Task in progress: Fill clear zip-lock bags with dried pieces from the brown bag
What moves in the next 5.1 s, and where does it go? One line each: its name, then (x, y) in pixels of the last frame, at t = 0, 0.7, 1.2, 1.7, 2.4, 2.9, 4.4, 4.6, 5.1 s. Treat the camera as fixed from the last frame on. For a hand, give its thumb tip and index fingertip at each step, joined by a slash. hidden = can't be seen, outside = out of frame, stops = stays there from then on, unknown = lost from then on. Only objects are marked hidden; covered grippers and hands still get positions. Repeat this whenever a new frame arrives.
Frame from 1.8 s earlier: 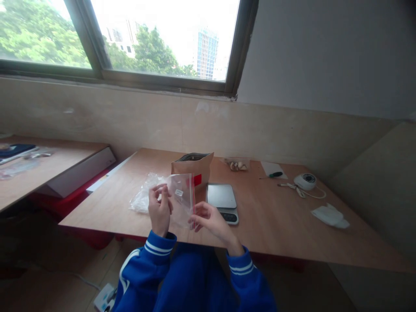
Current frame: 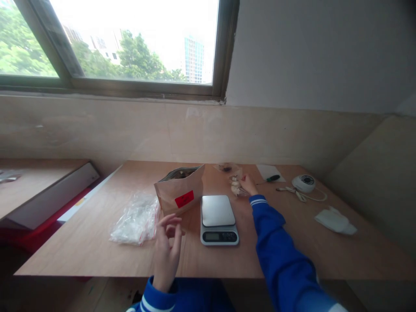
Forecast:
clear zip-lock bag: (238, 185) (211, 242) (191, 244) (213, 239) (194, 228) (188, 234) (186, 232) stops
large pale dried slice: hidden hidden hidden (217, 239) (194, 237) (189, 239) stops
left hand: (179, 227)/(174, 218) (207, 234)/(210, 242) (196, 240)/(199, 249) (203, 243)/(200, 263) (186, 225)/(188, 215) (182, 228)/(183, 222) (178, 231)/(181, 222) stops
right hand: (238, 178)/(240, 178) (209, 226)/(208, 229) (193, 242)/(196, 246) (227, 213)/(227, 215) (213, 210)/(214, 202) (191, 228)/(187, 222) (185, 169)/(184, 165) (183, 169)/(180, 166) (190, 172)/(185, 174)

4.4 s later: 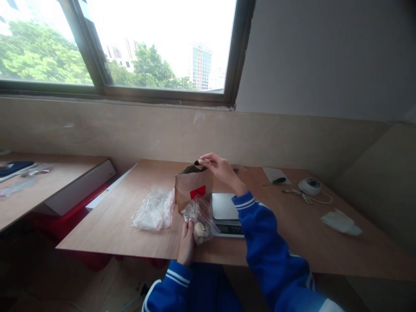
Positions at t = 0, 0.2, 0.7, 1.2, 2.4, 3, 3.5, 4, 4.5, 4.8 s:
thin dried piece: hidden hidden hidden (205, 210) (208, 190) (207, 170) hidden hidden hidden hidden
large pale dried slice: (200, 229) (200, 230) (199, 229) (200, 229) (198, 229) (198, 229) (199, 230) (199, 229) (208, 168) (192, 168)
right hand: (202, 163)/(201, 161) (201, 163)/(198, 161) (206, 166)/(200, 169) (207, 215)/(203, 213) (211, 190)/(211, 189) (209, 170)/(204, 166) (205, 214)/(202, 215) (200, 235)/(199, 228) (207, 173)/(213, 159) (193, 170)/(192, 162)

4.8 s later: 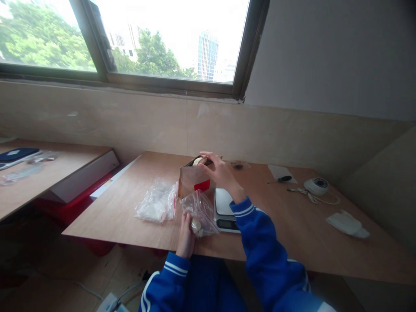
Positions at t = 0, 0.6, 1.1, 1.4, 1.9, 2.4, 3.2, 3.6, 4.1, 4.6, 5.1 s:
clear zip-lock bag: (199, 214) (199, 214) (201, 214) (205, 219) (207, 221) (205, 220) (204, 219) (204, 220) (204, 220) (209, 222) (175, 203)
pale dried slice: (196, 225) (197, 225) (198, 224) (200, 228) (202, 232) (216, 218) (200, 161) (201, 166) hidden hidden hidden
left hand: (193, 212)/(192, 207) (193, 212)/(193, 207) (192, 212)/(195, 206) (195, 214)/(199, 208) (198, 216)/(199, 209) (193, 214)/(194, 208) (192, 213)/(196, 208) (193, 213)/(198, 209) (194, 213)/(198, 208) (198, 217)/(202, 208) (170, 208)/(170, 200)
right hand: (200, 164)/(199, 155) (204, 160)/(200, 168) (210, 207)/(205, 209) (203, 220)/(200, 222) (204, 232)/(195, 221) (214, 222)/(219, 217) (205, 163)/(204, 159) (203, 163)/(199, 163) (205, 156)/(198, 163) (216, 202)/(217, 201) (231, 195)/(229, 196)

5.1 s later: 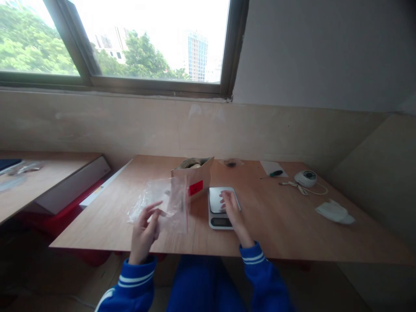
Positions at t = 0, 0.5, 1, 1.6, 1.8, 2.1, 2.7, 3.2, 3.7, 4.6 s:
clear zip-lock bag: (166, 205) (154, 204) stops
clear zip-lock bag: (231, 163) (231, 163) (245, 170) (280, 189) (270, 224) (268, 237) (271, 225) (262, 234) (265, 242) (278, 245)
brown dried pieces: hidden hidden hidden (272, 194) (253, 226) (243, 236) hidden hidden hidden (239, 234)
left hand: (162, 211)/(161, 202) (141, 199)/(136, 194) (165, 210)/(158, 197) (156, 194)/(160, 196) (220, 221)/(218, 211) (241, 233)/(235, 230) (256, 237)/(253, 224) (240, 227)/(235, 236) (234, 225)/(232, 237) (228, 223)/(232, 218)

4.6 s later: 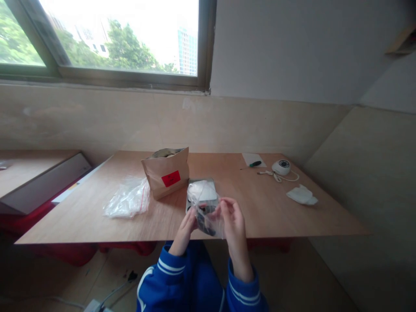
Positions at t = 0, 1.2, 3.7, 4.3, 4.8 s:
clear zip-lock bag: (207, 211) (201, 212) (175, 203) (173, 199) (180, 207)
brown dried pieces: (205, 217) (199, 212) (162, 154) hidden hidden
left hand: (196, 208)/(204, 205) (192, 210)/(191, 202) (168, 208)/(171, 207) (170, 212)/(172, 204) (176, 212)/(172, 207)
right hand: (222, 202)/(221, 201) (197, 213)/(199, 204) (159, 150)/(160, 158) (186, 179)/(182, 177) (175, 212)/(174, 207)

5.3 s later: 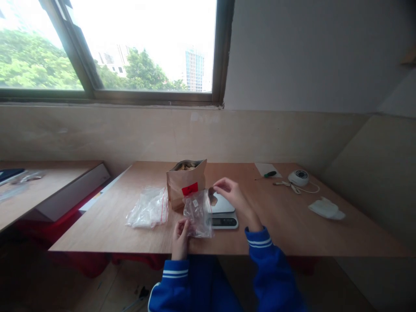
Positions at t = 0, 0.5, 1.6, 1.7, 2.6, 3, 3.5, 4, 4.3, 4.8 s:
clear zip-lock bag: (198, 214) (197, 212) (200, 216) (204, 220) (209, 230) (149, 204) (156, 204) stops
dark dried slice: (213, 196) (192, 163) hidden hidden hidden hidden hidden hidden hidden hidden
left hand: (189, 222)/(188, 221) (189, 222)/(187, 221) (192, 223)/(190, 220) (194, 224)/(193, 221) (197, 220)/(196, 225) (133, 204)/(136, 206) (152, 203)/(152, 200) (188, 214)/(191, 215) (185, 213)/(183, 208) (186, 216)/(188, 214)
right hand: (214, 187)/(214, 187) (195, 158)/(191, 160) (212, 199)/(212, 197) (215, 205)/(213, 206) (221, 209)/(219, 208) (240, 208)/(233, 208) (254, 210)/(245, 211) (243, 214)/(240, 210) (242, 215)/(237, 212) (238, 222)/(228, 218)

